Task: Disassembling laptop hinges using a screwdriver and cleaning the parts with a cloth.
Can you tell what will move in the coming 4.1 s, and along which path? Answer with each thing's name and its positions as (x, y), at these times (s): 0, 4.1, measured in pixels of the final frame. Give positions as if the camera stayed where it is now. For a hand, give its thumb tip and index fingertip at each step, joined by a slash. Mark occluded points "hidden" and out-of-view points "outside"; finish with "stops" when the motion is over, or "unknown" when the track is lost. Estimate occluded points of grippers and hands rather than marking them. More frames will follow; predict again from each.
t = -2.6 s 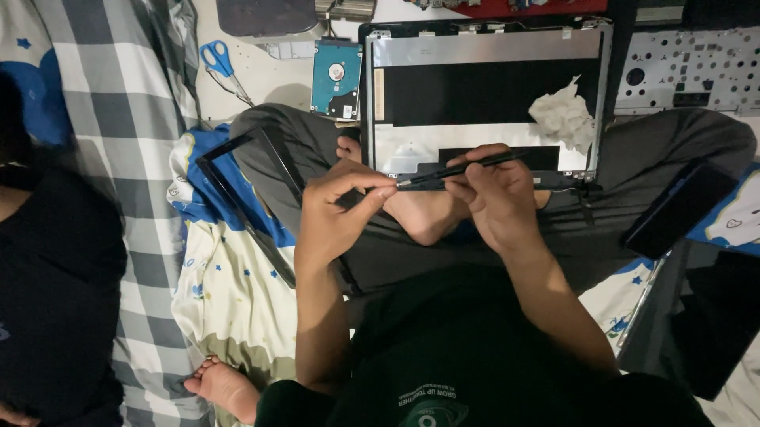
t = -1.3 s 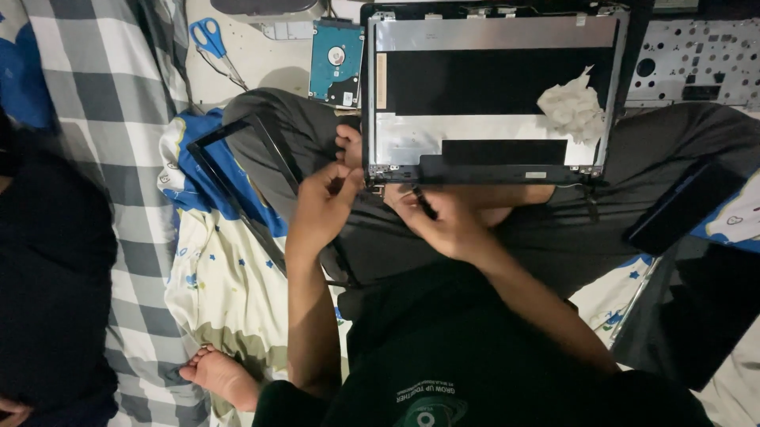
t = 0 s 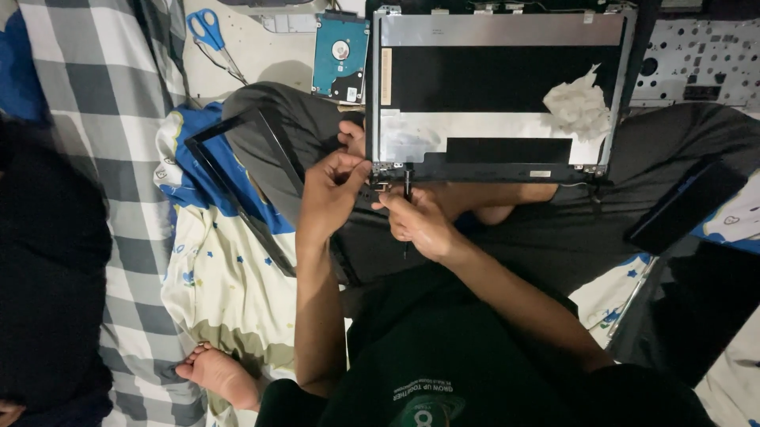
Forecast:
left hand: (369, 160)/(369, 163) (351, 175)/(361, 177)
right hand: (382, 198)/(377, 207) (399, 6)/(390, 22)

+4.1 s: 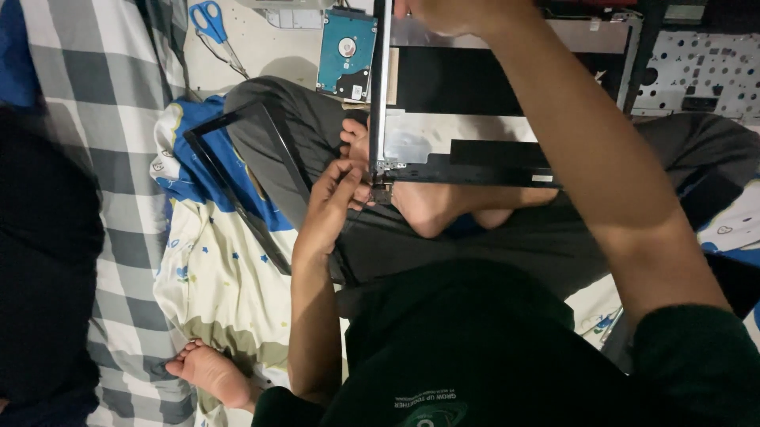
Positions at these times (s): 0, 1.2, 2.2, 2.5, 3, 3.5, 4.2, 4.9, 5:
black precision screwdriver: hidden hidden (658, 93) (638, 99) (651, 150) (700, 148) outside (752, 145) (752, 145)
laptop hinge with long silver bracket: (382, 89) (409, 92) (489, 142) (485, 125) (537, 106) (601, 132) (573, 137) (563, 136) (564, 136)
left hand: (356, 170)/(366, 171) (356, 189)/(374, 179) (383, 224)/(378, 226) (388, 229)/(384, 231) (302, 208)/(305, 210) (299, 216)/(300, 226) (381, 236)/(378, 239) (378, 245)/(376, 247) (379, 247)/(375, 251)
right hand: (408, 1)/(399, 17) (455, 3)/(448, 20) (610, 71)/(595, 84) (594, 75)/(580, 79) (747, 80)/(700, 88) outside/(738, 145) outside/(728, 121) (743, 108)/(713, 112) (740, 110)/(715, 114)

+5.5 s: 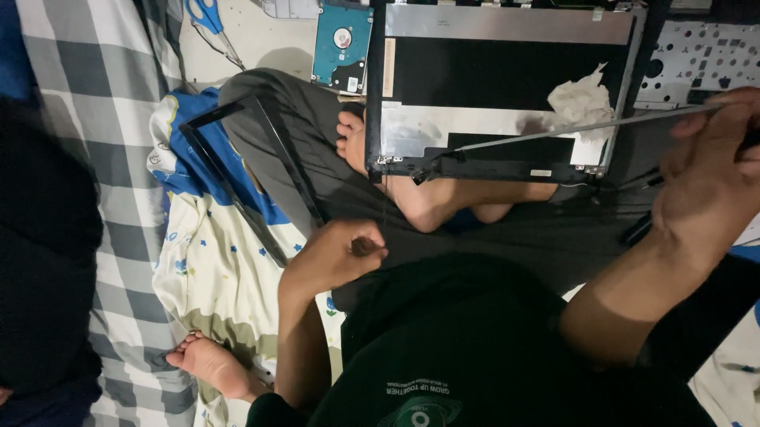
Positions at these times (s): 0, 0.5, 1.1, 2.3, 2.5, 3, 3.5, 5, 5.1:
black precision screwdriver: (748, 140) (738, 136) (693, 131) (680, 233) (684, 249) (595, 339) (664, 274) (676, 221) (664, 215)
laptop hinge with long silver bracket: (558, 132) (542, 136) (492, 136) (490, 177) (495, 186) (455, 220) (494, 184) (517, 186) (516, 185)
left hand: (385, 255)/(385, 255) (368, 245)/(358, 248) (347, 178)/(372, 140) (369, 182)/(344, 182) (375, 185)/(350, 191) (335, 172)/(319, 185) (359, 171)/(362, 163) (366, 195)/(381, 235) (361, 195)/(379, 235)
right hand: (742, 108)/(705, 112) (718, 105)/(700, 106) (644, 107)/(616, 114) (640, 198)/(714, 186) (635, 224)/(713, 235) (622, 321)/(552, 287) (668, 251)/(654, 270) (685, 171)/(677, 206) (671, 173)/(665, 190)

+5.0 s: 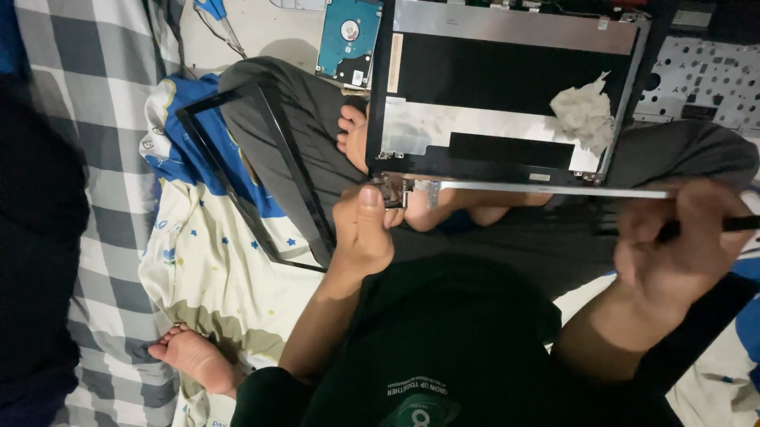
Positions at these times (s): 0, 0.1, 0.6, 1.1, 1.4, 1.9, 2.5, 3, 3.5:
black precision screwdriver: (674, 229) (664, 223) (636, 231) (627, 231) (625, 230) (644, 231) (668, 235) (715, 275) hidden
laptop hinge with long silver bracket: (522, 187) (521, 187) (500, 200) (455, 206) (454, 208) (469, 198) (499, 195) (532, 207) (457, 222)
left hand: (372, 189)/(383, 231) (367, 189)/(381, 231) (356, 223)/(368, 244) (328, 220)/(326, 236) (340, 225)/(320, 245) (353, 212)/(336, 239) (391, 208)/(365, 242) (408, 202)/(392, 226) (464, 258)/(451, 258)
right hand: (686, 181)/(676, 214) (673, 181)/(666, 198) (644, 191)/(640, 214) (595, 196)/(586, 234) (592, 194)/(581, 238) (613, 185)/(598, 229) (641, 184)/(627, 221) (665, 205)/(639, 236) (473, 219)/(479, 216)

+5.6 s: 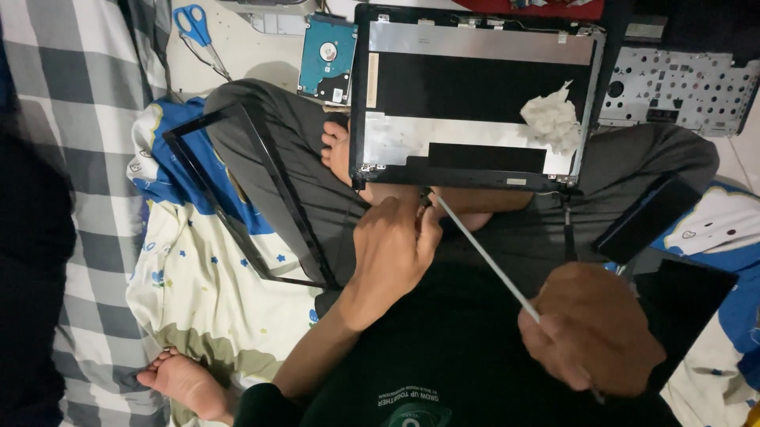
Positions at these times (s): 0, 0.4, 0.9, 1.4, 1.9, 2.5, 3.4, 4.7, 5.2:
black precision screwdriver: (570, 243) (590, 226) (714, 250) (664, 208) (583, 219) hidden hidden hidden hidden
laptop hinge with long silver bracket: (493, 263) (517, 241) (542, 206) (518, 194) (483, 199) (463, 209) (377, 266) (305, 227) (310, 227)
left hand: (429, 207)/(421, 214) (423, 208)/(417, 222) (400, 218)/(414, 246) (362, 229)/(402, 246) (312, 237)/(352, 232) (279, 268)/(332, 252) (297, 174)/(350, 144) (216, 175)/(239, 138) (220, 176)/(245, 139)
right hand: (530, 272)/(512, 289) (634, 283)/(645, 303) (680, 194)/(729, 203) (670, 172)/(613, 182) (626, 185)/(576, 190) (593, 194)/(558, 188) (442, 369)/(438, 359) (415, 229)/(385, 223) (389, 244)/(362, 241)

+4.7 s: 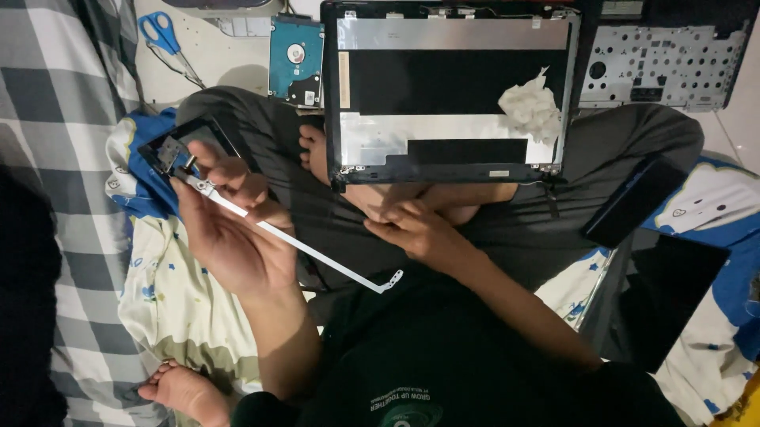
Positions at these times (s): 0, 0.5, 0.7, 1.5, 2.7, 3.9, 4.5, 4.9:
laptop hinge with long silver bracket: (279, 234) (284, 233) (281, 231) (302, 226) (368, 223) (367, 208) stops
crumpled white cleaning cloth: (531, 108) (531, 108) (531, 108) (531, 108) (401, 213) (389, 250) (387, 252) (392, 267)
left hand: (180, 187)/(199, 146) (185, 187)/(206, 147) (184, 188)/(204, 147) (210, 177)/(232, 140) (325, 160)/(364, 138) (328, 134)/(361, 123) (332, 132)/(345, 125) (341, 138)/(350, 134)
right hand: (400, 224)/(368, 221) (374, 242)/(346, 242) (394, 201)/(373, 184) (430, 179)/(410, 156) (405, 217)/(401, 198) (395, 258)/(375, 249) (396, 252)/(373, 246) (399, 268)/(381, 268)

